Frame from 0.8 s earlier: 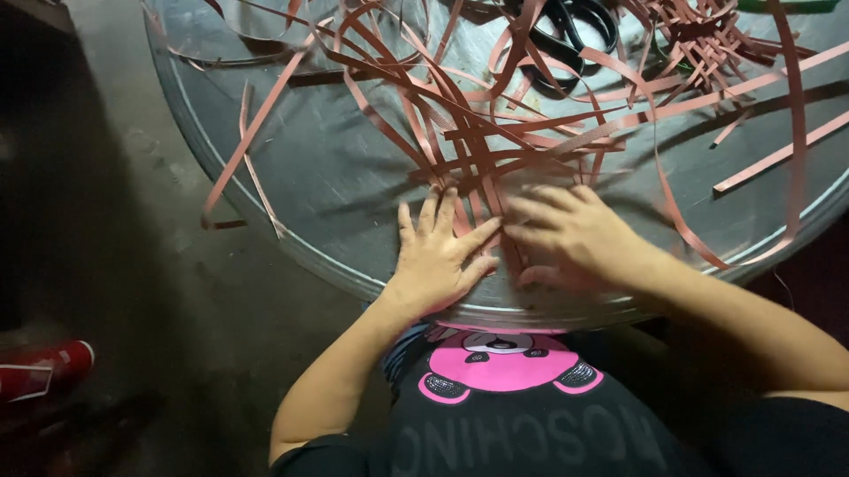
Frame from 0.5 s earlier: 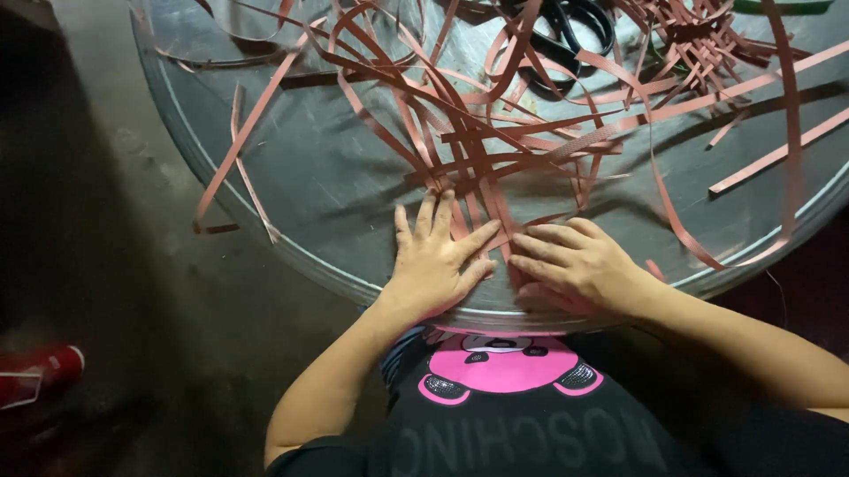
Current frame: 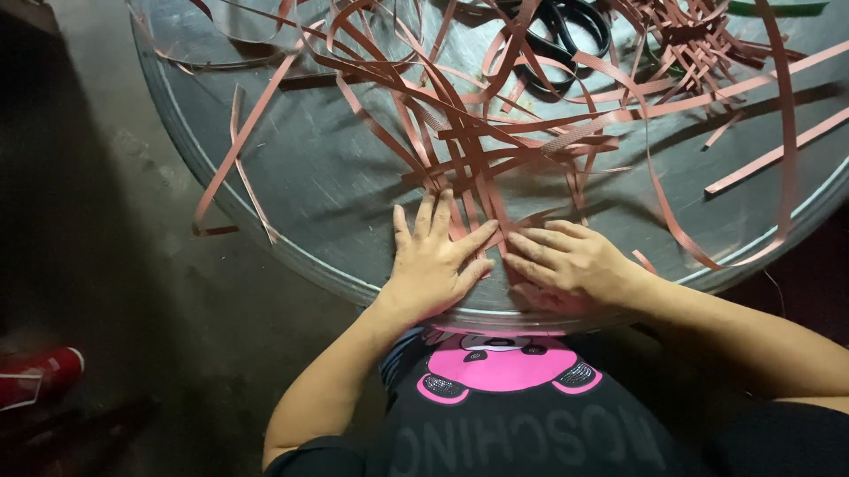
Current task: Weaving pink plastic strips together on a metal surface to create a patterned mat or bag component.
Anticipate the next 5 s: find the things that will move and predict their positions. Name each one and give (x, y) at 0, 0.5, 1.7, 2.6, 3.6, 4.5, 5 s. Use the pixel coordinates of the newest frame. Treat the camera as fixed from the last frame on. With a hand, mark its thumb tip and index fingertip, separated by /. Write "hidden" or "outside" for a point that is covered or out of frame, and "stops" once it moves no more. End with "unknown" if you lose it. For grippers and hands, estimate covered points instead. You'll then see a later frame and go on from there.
pink plastic strip: (520, 159) (520, 159) (506, 177) (511, 209) (518, 220) (511, 227) (510, 229)
left hand: (492, 262)/(496, 222) (490, 263)/(494, 224) (494, 265)/(491, 223) (491, 272)/(474, 215) (492, 273)/(471, 226) (488, 272)/(472, 235) (490, 282)/(472, 236)
right hand: (513, 285)/(504, 260) (524, 224)/(506, 207) (493, 179)/(491, 171) (511, 210)/(512, 207) (522, 224)/(531, 219) (517, 254)/(504, 231) (502, 260)/(493, 229)

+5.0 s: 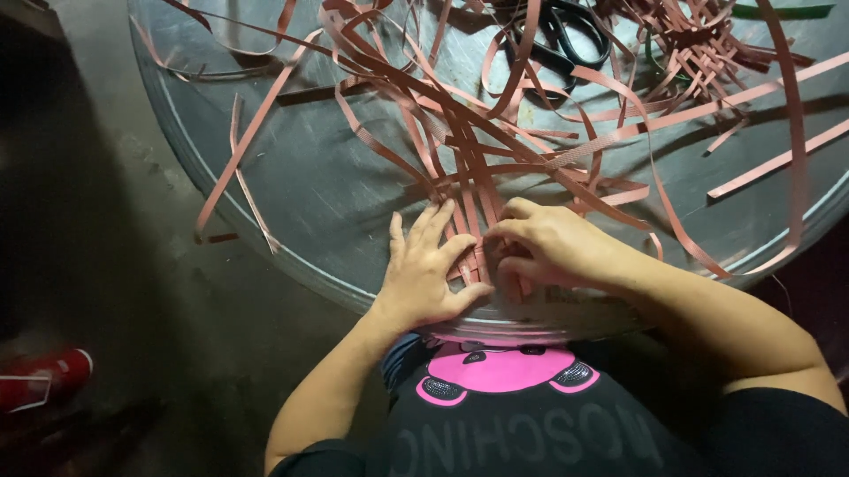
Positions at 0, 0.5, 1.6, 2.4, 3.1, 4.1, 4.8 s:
pink plastic strip: (509, 238) (509, 240) (515, 231) (518, 232) (519, 226) stops
right hand: (501, 269)/(492, 238) (499, 259)/(495, 235) (523, 222)/(527, 219) (514, 276)/(507, 251) (514, 289)/(511, 234) (510, 290)/(512, 242) (506, 298)/(505, 253)

